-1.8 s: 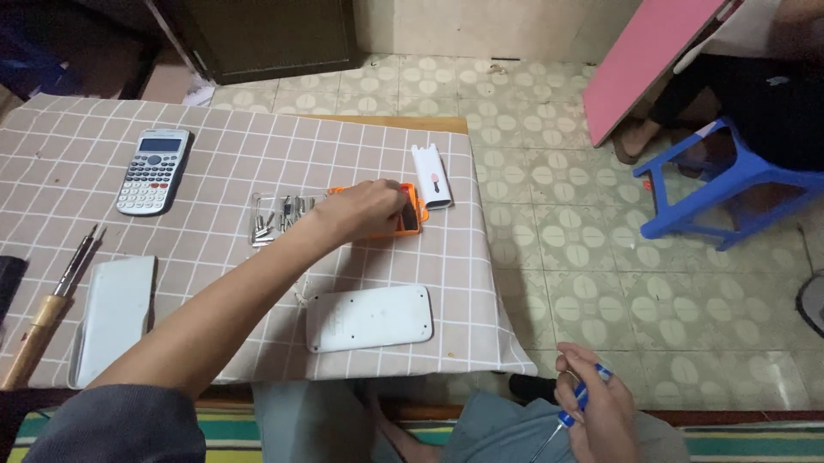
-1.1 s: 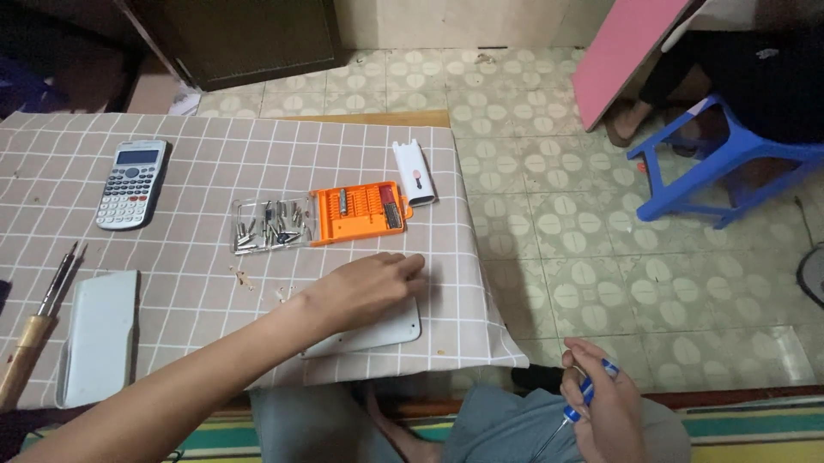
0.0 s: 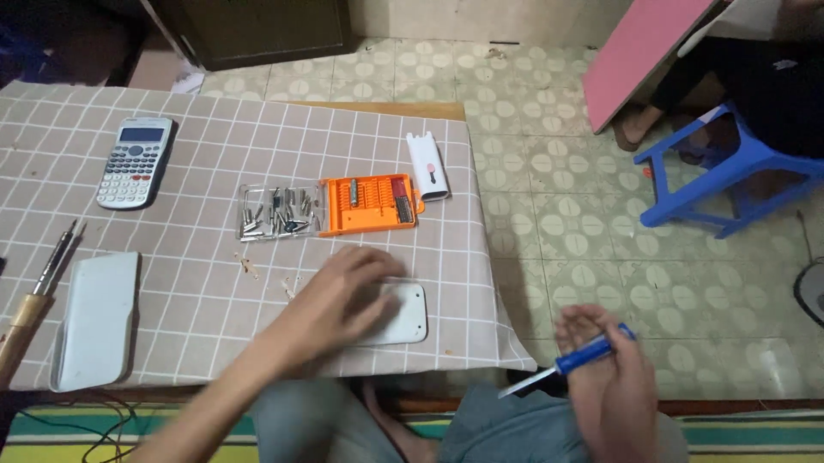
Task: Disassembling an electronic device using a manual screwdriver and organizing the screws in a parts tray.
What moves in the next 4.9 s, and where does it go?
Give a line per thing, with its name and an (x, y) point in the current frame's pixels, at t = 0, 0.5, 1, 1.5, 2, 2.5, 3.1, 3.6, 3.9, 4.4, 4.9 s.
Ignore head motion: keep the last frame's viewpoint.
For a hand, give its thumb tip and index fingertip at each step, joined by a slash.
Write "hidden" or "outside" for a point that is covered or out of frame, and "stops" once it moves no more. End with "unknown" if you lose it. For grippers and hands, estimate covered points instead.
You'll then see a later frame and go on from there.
blue-handled screwdriver: (575, 359) (497, 289) (487, 283) (482, 283) (443, 263) (425, 270) (421, 263) (422, 262) (421, 276) (419, 271) (425, 261)
left hand: (401, 301)/(410, 278) (402, 340)/(388, 290) (403, 338)/(387, 289) (402, 339)/(389, 290) (410, 321)/(408, 279) (420, 289)/(426, 287) (416, 289)/(425, 287) (415, 289)/(427, 284) (419, 289)/(429, 289) (417, 287)/(427, 285) (412, 294)/(431, 282)
right hand: (606, 326)/(582, 310) (514, 279)/(519, 278) (499, 272)/(504, 272) (490, 272)/(497, 274) (429, 270)/(439, 246) (439, 276)/(417, 246) (420, 282)/(409, 250) (395, 273)/(442, 269) (466, 279)/(424, 278) (410, 270)/(442, 261) (392, 284)/(454, 261)

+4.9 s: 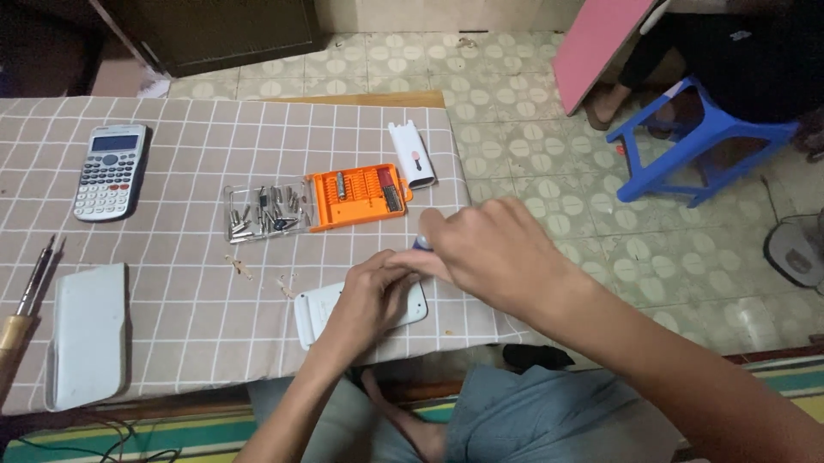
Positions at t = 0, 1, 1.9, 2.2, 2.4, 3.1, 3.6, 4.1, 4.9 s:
blue-handled screwdriver: (422, 243) (546, 276) (571, 326) (586, 333) (584, 331) (541, 303) (416, 249) (390, 234) (424, 219)
left hand: (410, 279)/(428, 266) (415, 325)/(388, 229) (367, 212)/(378, 200) (370, 213)/(378, 197) (361, 214)/(376, 197) (374, 216)/(376, 200) (368, 217)/(354, 187) stops
right hand: (392, 268)/(451, 241) (584, 251)/(567, 290) (602, 310)/(577, 332) (620, 318)/(590, 343) (614, 318)/(589, 346) (579, 295)/(565, 303) (404, 279)/(417, 257) (380, 258)/(386, 245) (428, 237)/(435, 215)

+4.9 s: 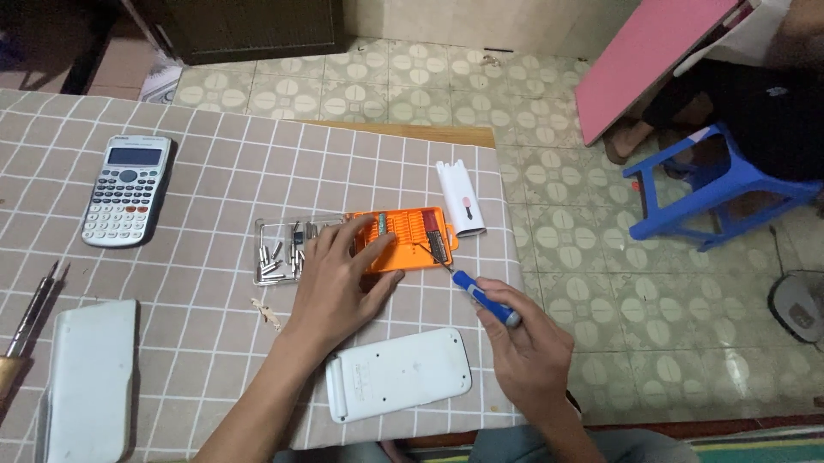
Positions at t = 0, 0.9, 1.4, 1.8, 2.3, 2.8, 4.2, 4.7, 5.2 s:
blue-handled screwdriver: (474, 291) (484, 288) (557, 304) (620, 339) (630, 379) (647, 401) (622, 447) (603, 442) (581, 438)
left hand: (400, 274)/(391, 237) (399, 274)/(394, 237) (410, 249)/(416, 255) (411, 252)/(423, 243) (414, 258)/(413, 255) (378, 247)/(404, 240) (439, 409)/(451, 405) (467, 428)/(469, 421) (482, 436)/(487, 427)
right hand: (477, 312)/(488, 289) (494, 307)/(500, 282) (580, 326)/(579, 308) (651, 362)/(646, 345) (659, 391)/(657, 373) (681, 411)/(674, 399) (718, 451)/(674, 419) (691, 457)/(668, 427) (667, 439)/(639, 420)

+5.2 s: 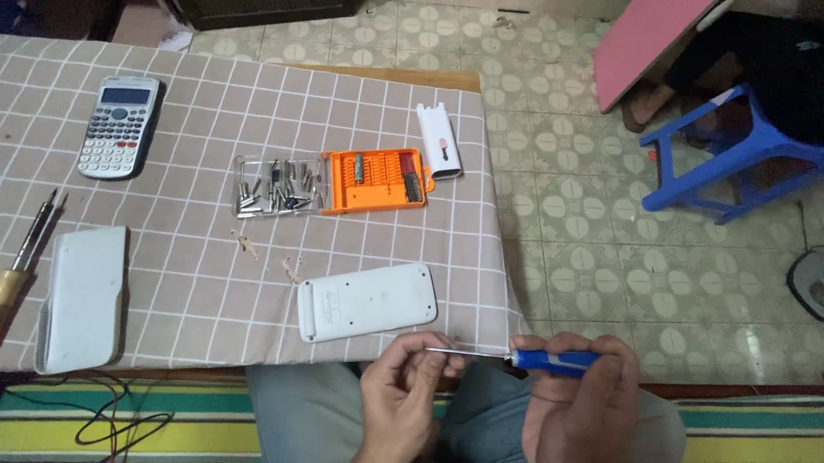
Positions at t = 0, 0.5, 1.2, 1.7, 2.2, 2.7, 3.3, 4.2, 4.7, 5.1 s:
blue-handled screwdriver: (538, 360) (497, 383) (454, 320) (449, 317) (577, 296) (533, 313) (502, 302) (465, 291) (442, 300) (441, 299)
left hand: (440, 352)/(447, 347) (434, 361)/(442, 367) (385, 328)/(380, 306) (383, 326)/(379, 310) (403, 333)/(417, 314) (412, 336)/(422, 316) (416, 329)/(419, 320) (428, 320)/(435, 304) (432, 309)/(439, 303) (426, 308)/(435, 306)
right hand: (618, 359)/(595, 344) (458, 370)/(456, 351) (434, 317)/(430, 304) (441, 316)/(432, 311) (577, 289)/(563, 271) (568, 305)/(558, 304) (523, 295)/(518, 289) (450, 292)/(457, 280) (451, 303)/(435, 278) (419, 322)/(426, 266)

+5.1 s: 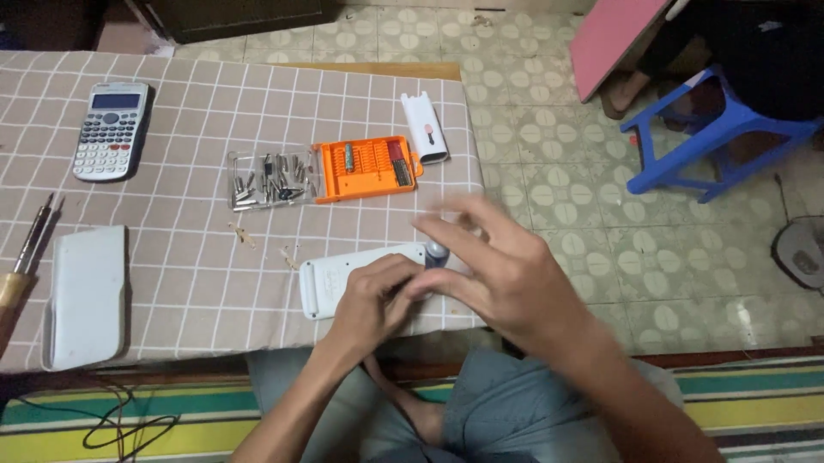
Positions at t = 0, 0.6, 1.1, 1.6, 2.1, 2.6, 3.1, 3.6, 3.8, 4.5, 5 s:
blue-handled screwdriver: (435, 257) (481, 299) (477, 313) (495, 326) (479, 318) (467, 312) (457, 308) (448, 294) (453, 295) (374, 224) (372, 222)
light grey calculator slide cover: (86, 297) (86, 297) (86, 297) (86, 297) (86, 297) (86, 297) (86, 297) (86, 297) (86, 297) (86, 297) (120, 319)
left hand: (422, 280)/(431, 277) (426, 283)/(431, 283) (428, 284)/(429, 285) (422, 287)/(419, 296) (417, 276)/(417, 281) (420, 278)/(430, 271) (419, 280)/(429, 278) (423, 280)/(437, 278) (428, 283)/(437, 275) (138, 318)/(49, 311) (175, 359)/(78, 354)
right hand: (416, 281)/(420, 226) (459, 295)/(410, 251) (440, 294)/(398, 245) (436, 304)/(400, 258) (369, 260)/(450, 260) (400, 267)/(455, 253) (434, 258)/(471, 259) (514, 260)/(475, 271) (428, 255)/(481, 259) (419, 218)/(412, 202) (351, 344)/(287, 282)

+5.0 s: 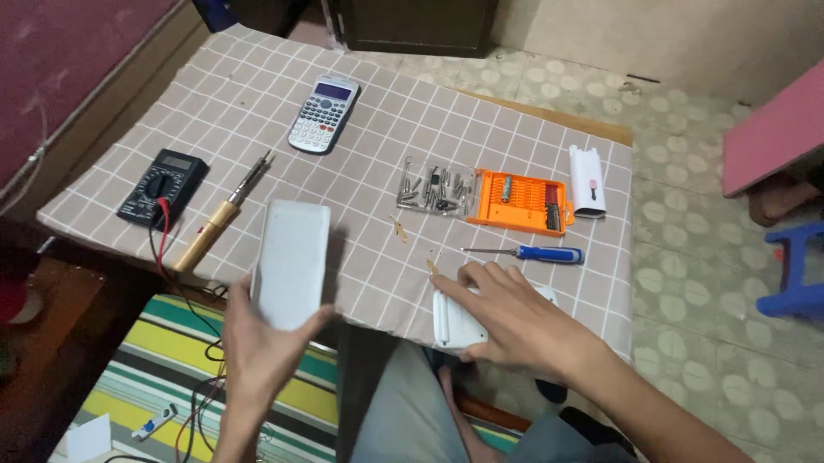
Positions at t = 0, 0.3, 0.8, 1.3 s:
white calculator with screw holes in its back: (494, 318) (511, 312) (483, 229) (488, 248)
light grey calculator slide cover: (291, 264) (370, 311) (476, 334) (482, 342)
left hand: (332, 312)/(261, 281) (369, 341)/(355, 339) (480, 340)/(465, 296) (448, 306)/(489, 288)
right hand: (465, 357)/(431, 280) (470, 310)/(461, 239) (453, 188)/(511, 169) (457, 203)/(511, 193)

